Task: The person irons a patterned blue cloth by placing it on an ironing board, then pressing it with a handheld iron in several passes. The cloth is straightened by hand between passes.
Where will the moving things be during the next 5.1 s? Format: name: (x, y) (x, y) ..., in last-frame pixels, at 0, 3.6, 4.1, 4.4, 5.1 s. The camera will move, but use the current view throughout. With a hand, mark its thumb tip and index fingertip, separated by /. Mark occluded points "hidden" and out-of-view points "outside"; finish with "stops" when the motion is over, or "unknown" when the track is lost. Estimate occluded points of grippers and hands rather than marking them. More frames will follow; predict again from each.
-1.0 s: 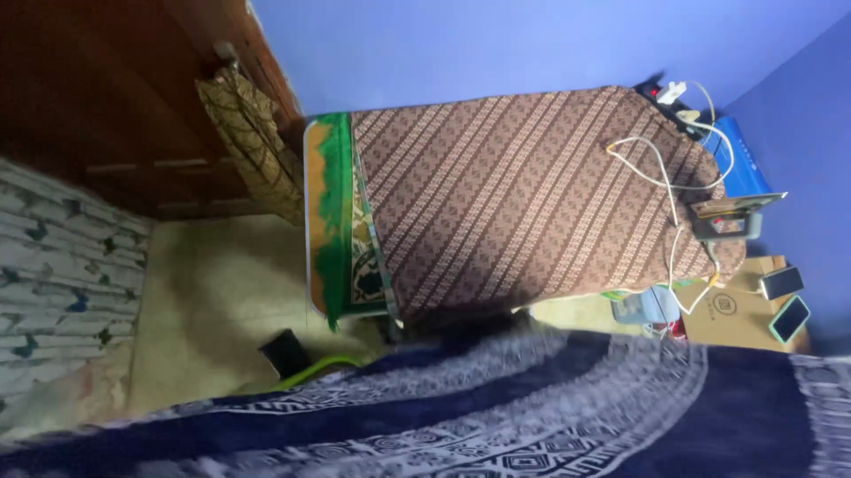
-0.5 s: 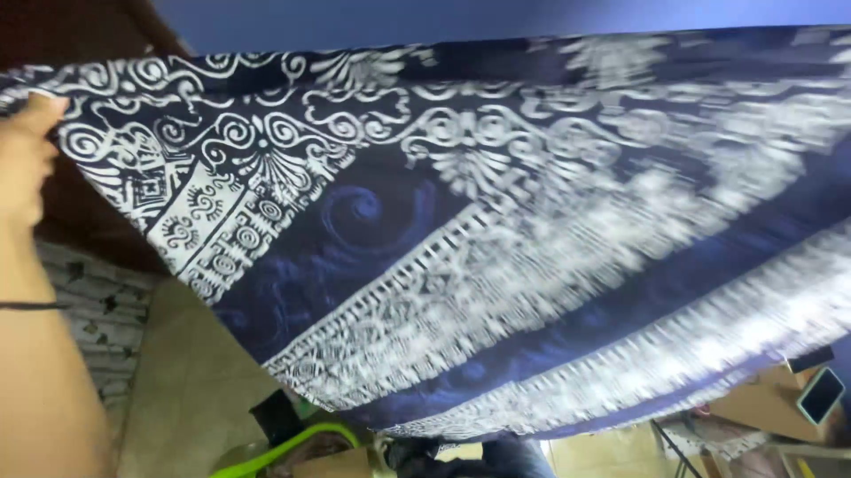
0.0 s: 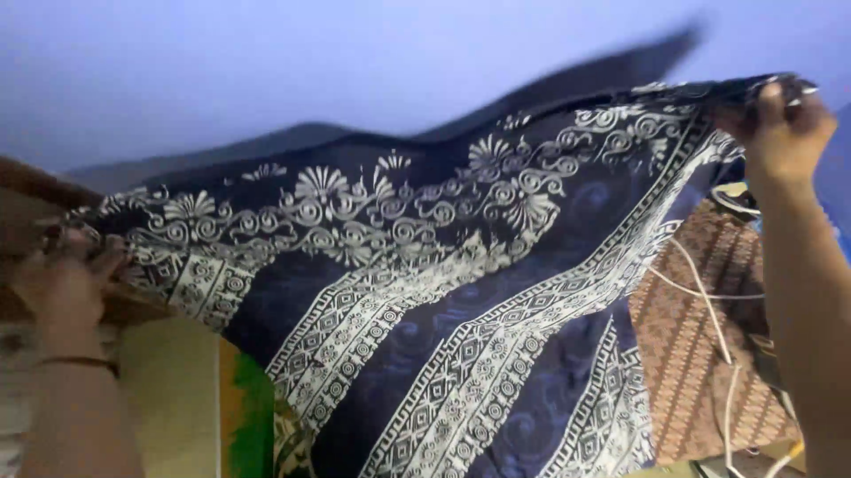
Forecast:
navy blue cloth with white patterns: (445, 305) (492, 209) (466, 232) (471, 250) (477, 247)
left hand: (79, 242)/(67, 233) (167, 118)/(175, 116) (166, 110)/(163, 116) (156, 112)/(149, 111) (409, 202)/(407, 160)

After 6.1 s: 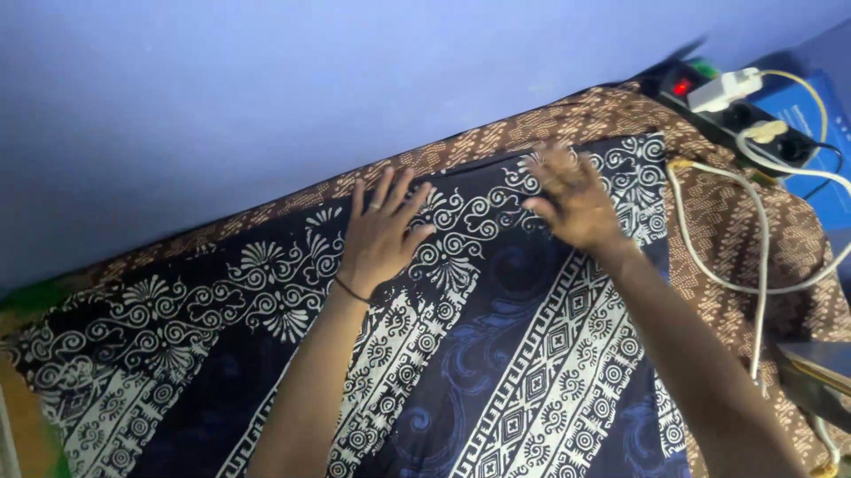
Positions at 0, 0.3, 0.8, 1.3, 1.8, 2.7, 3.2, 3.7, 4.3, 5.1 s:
corded electric iron: (816, 382) (816, 382) (816, 382) (816, 382) outside outside (516, 312) (535, 452) (481, 407) (463, 383)
left hand: (433, 226)/(427, 184) (436, 245)/(429, 203) (331, 477)/(291, 436) unknown
right hand: (524, 210)/(523, 166) (565, 218)/(582, 170) (649, 410)/(670, 361) (691, 460)/(715, 426) outside (512, 471)/(501, 437) (502, 293)/(520, 266) (531, 424)/(538, 392) (472, 378)/(480, 356) (469, 352)/(480, 328)

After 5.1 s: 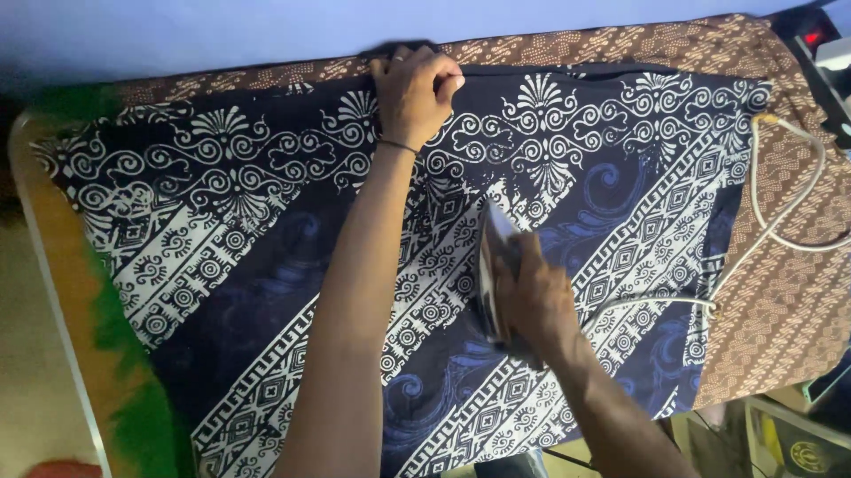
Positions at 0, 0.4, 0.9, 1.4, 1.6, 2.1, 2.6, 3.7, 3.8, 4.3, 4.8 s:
corded electric iron: (509, 279) (524, 176) (591, 236) (621, 181) (640, 166) (649, 171) (633, 160) (734, 208) (737, 227) (756, 172) (748, 220)
left hand: (459, 77)/(453, 80) (459, 74)/(452, 76) (465, 84)/(458, 85) (545, 155)/(541, 107) (544, 139)/(536, 93) (556, 122)/(562, 78) (565, 120)/(569, 74) (569, 120)/(570, 76) (570, 119)/(571, 76) (568, 119)/(571, 75) (575, 123)/(571, 74)
right hand: (502, 258)/(517, 239) (519, 142)/(537, 121) (581, 202)/(599, 183) (608, 154)/(628, 131) (631, 135)/(652, 113) (643, 136)/(663, 113) (621, 123)/(646, 99) (743, 170)/(775, 158) (743, 188)/(773, 176) (776, 129)/(811, 120) (756, 181)/(787, 169)

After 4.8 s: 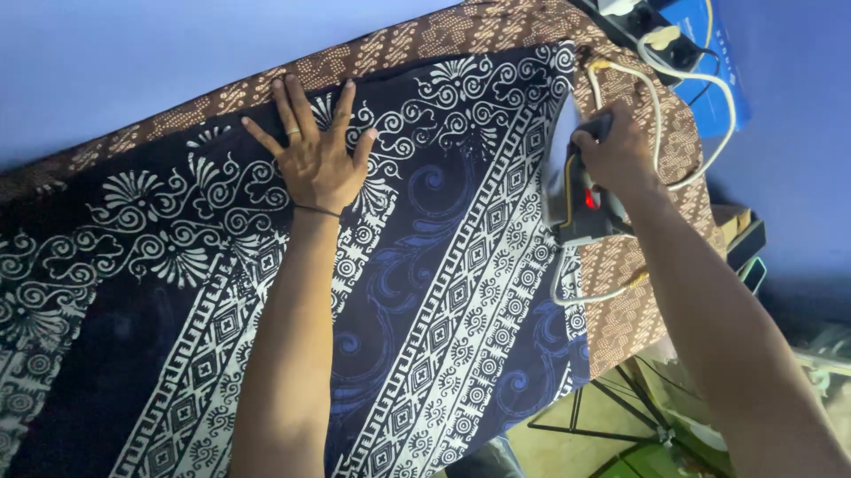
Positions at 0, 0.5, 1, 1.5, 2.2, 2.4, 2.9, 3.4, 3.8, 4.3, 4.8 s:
corded electric iron: (580, 175) (587, 287) (594, 399) (588, 363) (584, 336) (583, 321) (576, 255) (579, 188) (581, 131) (606, 309) (570, 396)
left hand: (375, 129)/(351, 80) (380, 135)/(356, 88) (453, 207)/(431, 163) (541, 313)/(543, 270) (556, 226)/(570, 183) (555, 196)/(563, 147) (554, 113)/(563, 69) (555, 94)/(563, 52) (532, 312)/(521, 265) (479, 419)/(456, 373) (276, 435)/(226, 404)
right hand: (577, 136)/(601, 117) (583, 259)/(597, 242) (588, 372)/(603, 354) (584, 337)/(599, 320) (581, 310)/(596, 292) (579, 296)/(595, 278) (572, 227)/(589, 209) (574, 154)/(596, 135) (580, 87)/(607, 61) (601, 275)/(618, 257) (560, 364)/(575, 341)

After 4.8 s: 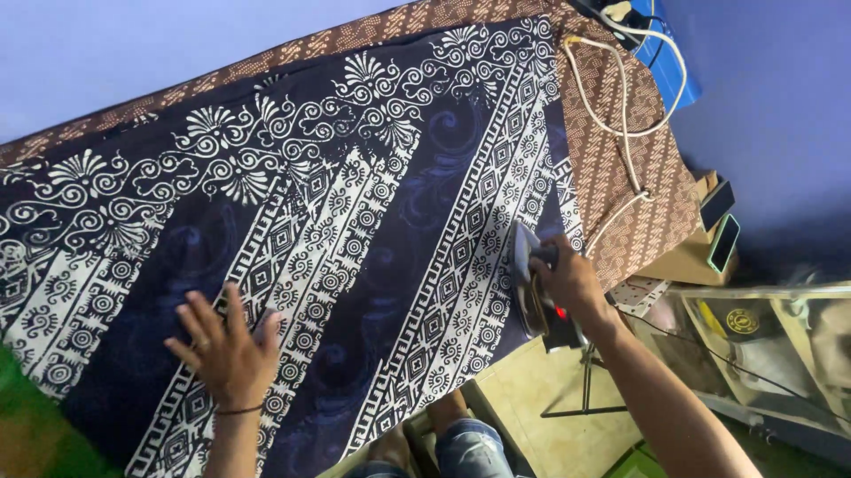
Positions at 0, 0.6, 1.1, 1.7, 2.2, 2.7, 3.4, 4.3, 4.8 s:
corded electric iron: (543, 289) (531, 127) (532, 180) (506, 92) (493, 217) (474, 101) (469, 61) (450, 42) (492, 49)
left hand: (275, 315)/(229, 286) (139, 350)/(82, 340) unknown
right hand: (532, 260)/(545, 242) (524, 86)/(548, 70) (522, 151)/(536, 138) (494, 57)/(513, 36) (478, 204)/(485, 183) (458, 75)/(473, 50) (449, 59)/(453, 29) (435, 37)/(438, 1) (468, 33)/(484, 11)

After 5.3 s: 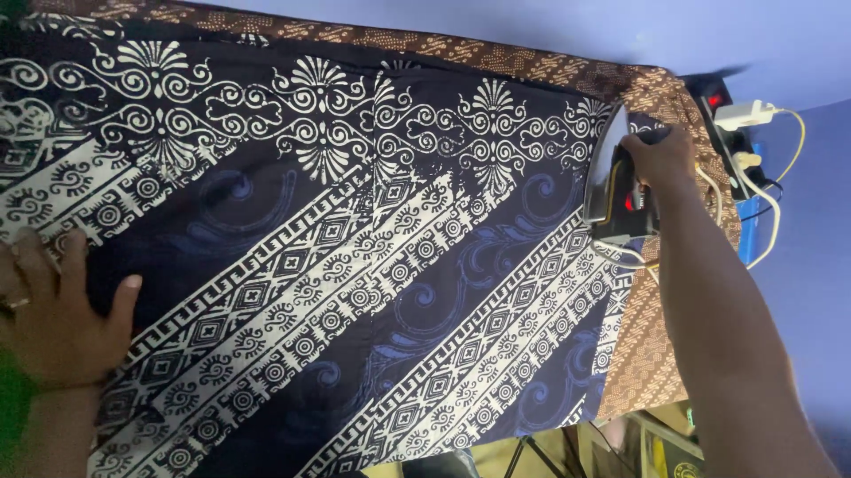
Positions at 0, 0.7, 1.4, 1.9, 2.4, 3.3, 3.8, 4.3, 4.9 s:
corded electric iron: (618, 179) (576, 295) (590, 319) (636, 212) (614, 244) (472, 172) (402, 294) (326, 409) (266, 379)
left hand: (128, 284)/(73, 253) (82, 288)/(24, 235) (105, 307)/(48, 276) unknown
right hand: (623, 138)/(646, 142) (581, 252)/(600, 260) (599, 284)/(619, 292) (650, 168)/(667, 174) (615, 213)/(634, 214) (457, 128)/(483, 111) (396, 260)/(420, 245) (316, 382)/(348, 362) (254, 345)/(282, 327)

